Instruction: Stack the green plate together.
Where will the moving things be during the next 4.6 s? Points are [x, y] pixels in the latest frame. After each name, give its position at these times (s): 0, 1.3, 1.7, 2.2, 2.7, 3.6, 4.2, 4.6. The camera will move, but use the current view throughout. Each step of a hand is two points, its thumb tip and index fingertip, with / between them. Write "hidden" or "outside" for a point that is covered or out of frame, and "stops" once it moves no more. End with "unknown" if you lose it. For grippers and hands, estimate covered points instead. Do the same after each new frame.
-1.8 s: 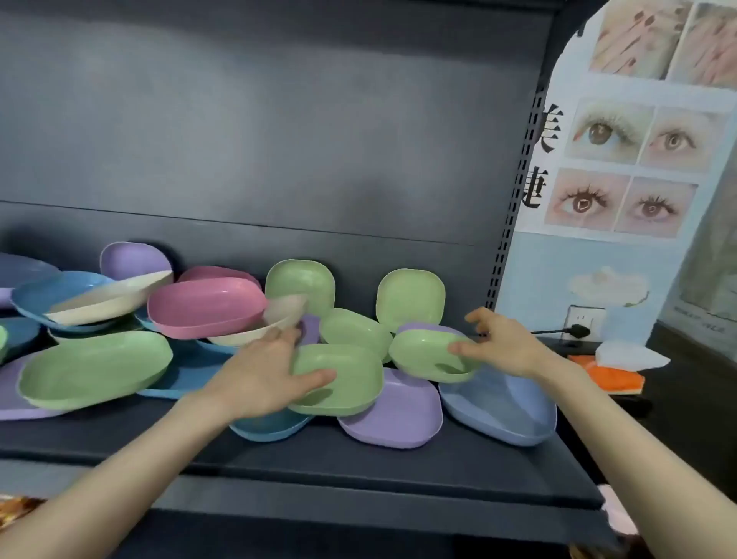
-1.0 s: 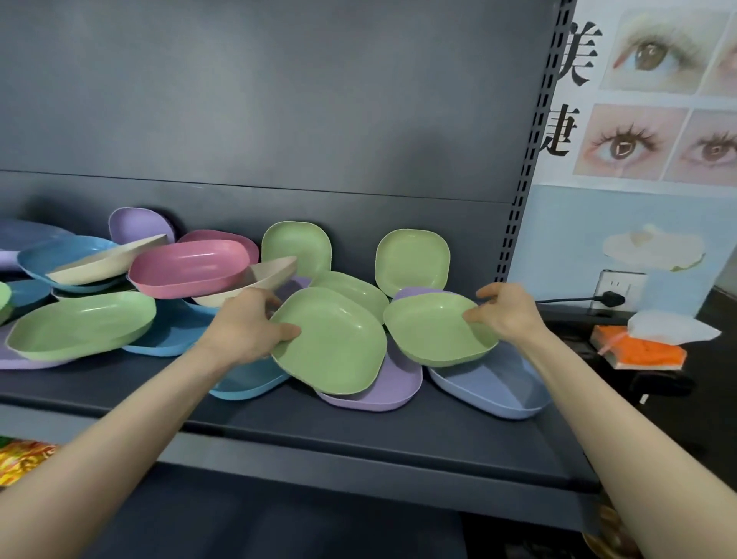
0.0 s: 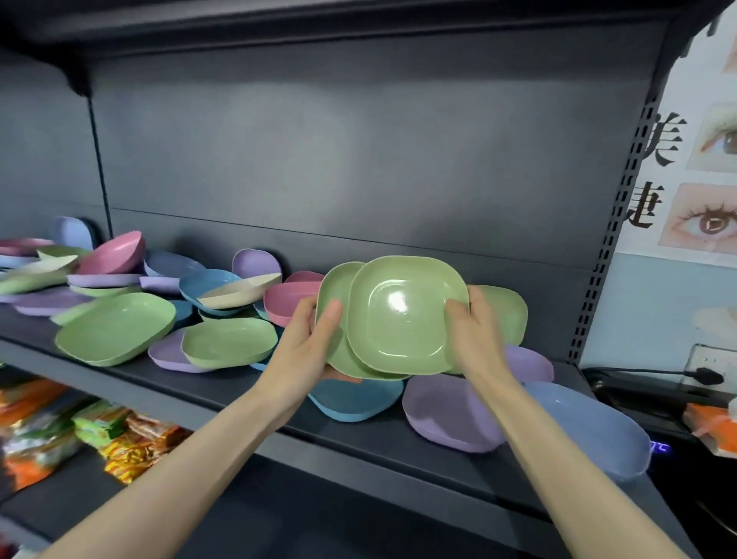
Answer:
green square plate: [407, 315] outside outside outside outside outside outside outside
left hand: [341, 297]/[347, 294] outside outside outside outside outside outside outside
right hand: [453, 305]/[442, 306] [43, 221]/[33, 216] outside outside outside outside outside outside

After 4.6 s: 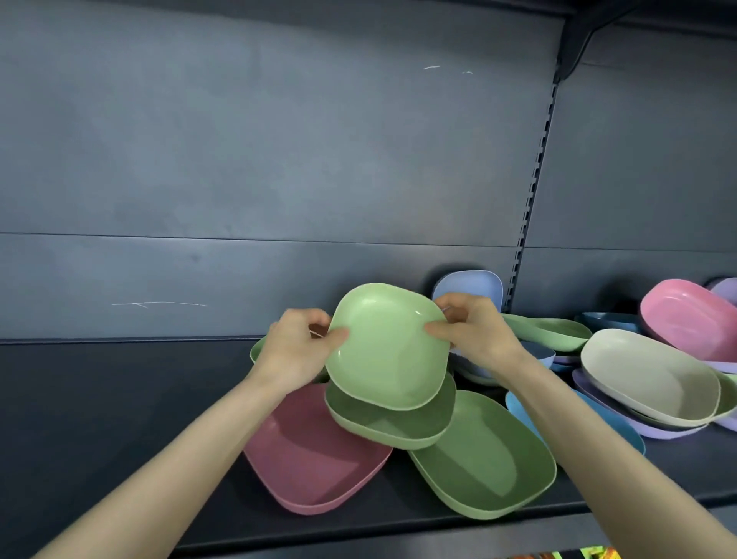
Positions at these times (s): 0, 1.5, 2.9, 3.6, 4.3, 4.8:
green square plate: [388, 346] [241, 331] [186, 394] stops
green square plate: [389, 420] [389, 420] [389, 420] [393, 397] [379, 372] [313, 337]
left hand: [345, 326]/[340, 339] [211, 326]/[204, 326] [222, 320]/[219, 299] [361, 384]/[329, 359] [332, 376]/[333, 370] [277, 334]/[270, 333]
right hand: [428, 329]/[424, 320] [282, 320]/[286, 307] [306, 315]/[312, 298] [435, 394]/[449, 379] [408, 356]/[416, 334] [338, 331]/[356, 320]

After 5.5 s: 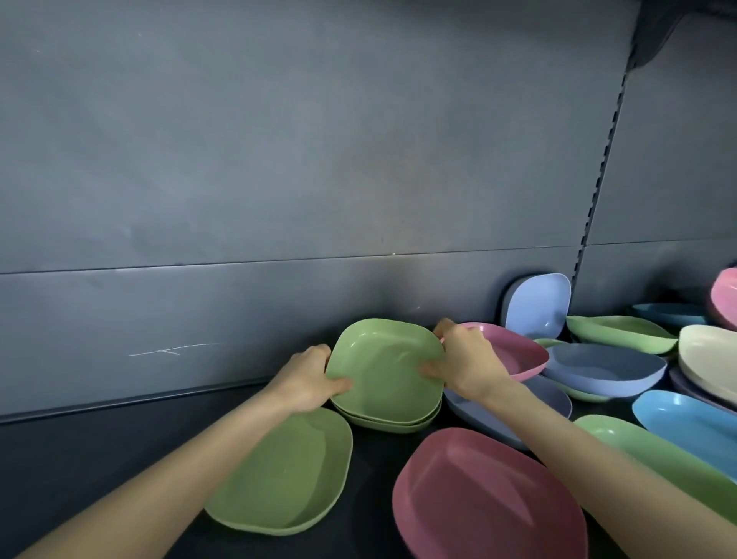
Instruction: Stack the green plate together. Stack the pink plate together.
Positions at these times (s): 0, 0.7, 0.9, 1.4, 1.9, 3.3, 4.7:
green square plate: [386, 370] [372, 368] [373, 361] [369, 372] [369, 381] [384, 389] [384, 389]
green square plate: [386, 424] [372, 422] [374, 416] [370, 417] [369, 418] hidden hidden
green square plate: [656, 463] [656, 463] [656, 463] [656, 463] [656, 463] [662, 491] [638, 479]
pink square plate: [487, 499] [487, 499] [487, 499] [487, 499] [487, 499] [487, 499] [534, 533]
left hand: [352, 379]/[335, 372] [336, 379]/[329, 364] [335, 375]/[329, 357] [344, 379]/[329, 353] [344, 379]/[326, 360] outside/[666, 499] outside
right hand: [421, 364]/[437, 346] [412, 360]/[415, 341] [413, 360]/[408, 328] [408, 372]/[414, 356] [414, 364]/[412, 342] outside outside/[715, 551]

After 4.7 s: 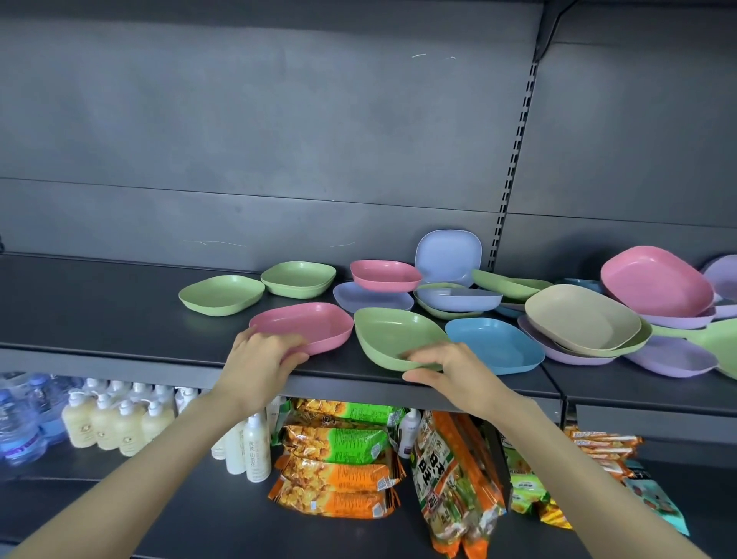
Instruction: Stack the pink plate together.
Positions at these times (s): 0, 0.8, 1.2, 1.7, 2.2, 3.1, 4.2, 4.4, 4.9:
green square plate: [400, 338] [439, 252] [441, 246] [385, 245] [316, 249] [314, 284] [299, 277] stops
pink square plate: [302, 326] [365, 251] [384, 264] [380, 268] [380, 268] [380, 268] [375, 264] [372, 261] [301, 269]
pink square plate: [386, 274] [386, 274] [386, 274] [386, 274] [386, 274] [386, 274] [378, 285] [376, 283] [306, 298]
left hand: [303, 347]/[305, 351] [362, 263]/[366, 269] [379, 267]/[384, 274] [353, 260]/[349, 216] [276, 251]/[274, 246] [265, 276]/[271, 275] [365, 283]/[358, 261] [361, 281]/[353, 259] [288, 299]/[288, 262]
right hand: [401, 372]/[399, 364] [425, 262]/[434, 275] [424, 258]/[431, 263] [373, 253]/[380, 262] [296, 256]/[318, 263] [291, 281]/[304, 294] [392, 286]/[399, 271] [389, 282]/[395, 266] [316, 299]/[332, 273]

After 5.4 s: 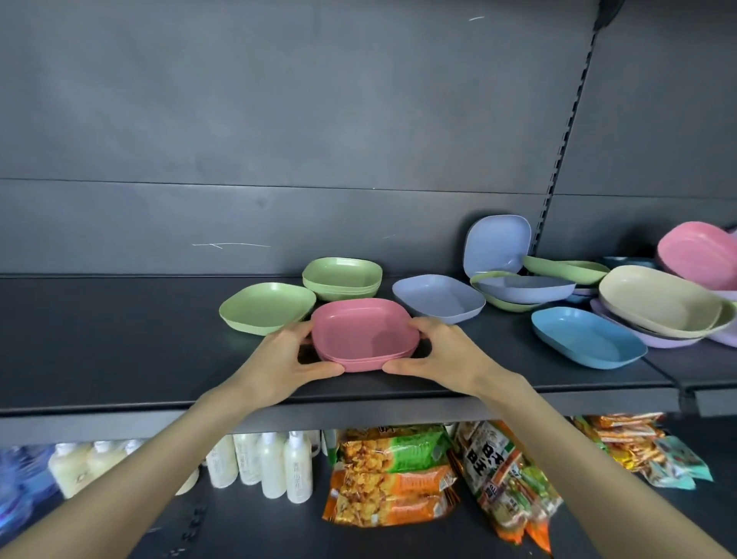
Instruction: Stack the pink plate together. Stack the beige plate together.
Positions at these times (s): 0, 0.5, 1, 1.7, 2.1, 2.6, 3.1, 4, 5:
pink square plate: [699, 254] [699, 254] [699, 254] [699, 254] [700, 259] [685, 264] [696, 256] [611, 248] [387, 294]
beige square plate: [659, 300] [659, 300] [659, 300] [659, 300] [659, 300] [655, 304] [685, 278] [612, 258] [329, 246]
left hand: [346, 369]/[343, 326] [421, 310]/[418, 269] [639, 276]/[625, 236] [716, 277]/[694, 244] [681, 277]/[660, 250] [655, 284]/[655, 277] [663, 245]/[655, 245] [546, 219]/[546, 236] [263, 231]/[277, 231]
right hand: [380, 364]/[387, 332] [494, 306]/[495, 274] [712, 273]/[708, 233] outside outside/[732, 237] [708, 255]/[711, 241] [725, 228]/[734, 231] [654, 214]/[642, 217] [423, 258]/[407, 250]

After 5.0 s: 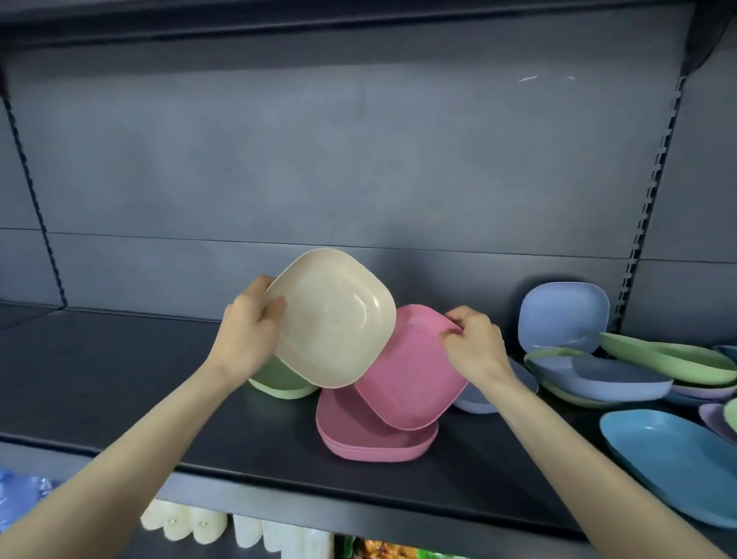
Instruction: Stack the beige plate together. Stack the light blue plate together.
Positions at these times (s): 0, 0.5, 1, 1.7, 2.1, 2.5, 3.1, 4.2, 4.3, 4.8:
pink square plate: [412, 367] [403, 399] [399, 414] [399, 414] [399, 414] [399, 414] [399, 414] [399, 414] [399, 414] hidden
beige square plate: [329, 317] [295, 328] [286, 328] [246, 299] [209, 303] [207, 324] [217, 332] hidden hidden hidden
left hand: [274, 295]/[289, 295] [265, 307]/[284, 298] [266, 320]/[285, 298] [245, 313]/[245, 280] [215, 321]/[221, 284] [211, 338]/[217, 318] [318, 282]/[331, 256] [586, 315]/[584, 277] [571, 312]/[568, 277] [542, 310]/[522, 288]
right hand: [454, 331]/[437, 319] [437, 369]/[430, 362] [407, 361]/[431, 360] [315, 303]/[312, 286] [273, 319]/[275, 302] [264, 331]/[274, 315] [379, 286]/[391, 265] [691, 333]/[687, 301] [668, 323]/[664, 294] [598, 304]/[600, 286]

